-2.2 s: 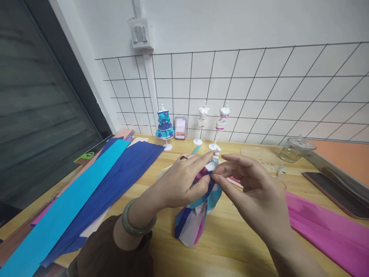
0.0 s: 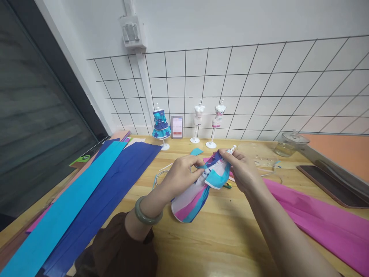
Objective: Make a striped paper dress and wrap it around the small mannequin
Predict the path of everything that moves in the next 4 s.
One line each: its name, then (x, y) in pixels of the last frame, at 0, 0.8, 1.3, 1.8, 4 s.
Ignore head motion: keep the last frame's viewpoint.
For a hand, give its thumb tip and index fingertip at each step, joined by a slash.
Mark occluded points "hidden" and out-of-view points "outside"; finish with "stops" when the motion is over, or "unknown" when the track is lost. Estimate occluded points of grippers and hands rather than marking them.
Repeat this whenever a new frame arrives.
small mannequin in striped paper dress: (203, 185) (209, 179) (205, 180) (208, 180) (199, 195)
left hand: (203, 169)/(205, 170) (208, 172)/(210, 172) (205, 167)/(204, 171) (206, 171)/(211, 170) (218, 174)/(217, 162)
right hand: (219, 150)/(218, 154) (221, 148)/(220, 152) (212, 154)/(211, 155) (216, 151)/(214, 153) (241, 149)/(210, 148)

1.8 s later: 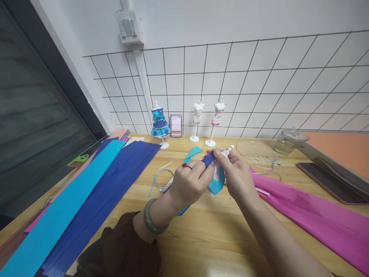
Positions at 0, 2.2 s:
small mannequin in striped paper dress: (208, 178) (199, 194)
left hand: (206, 169)/(210, 169) (218, 172)/(217, 160)
right hand: (215, 150)/(213, 151) (241, 147)/(210, 146)

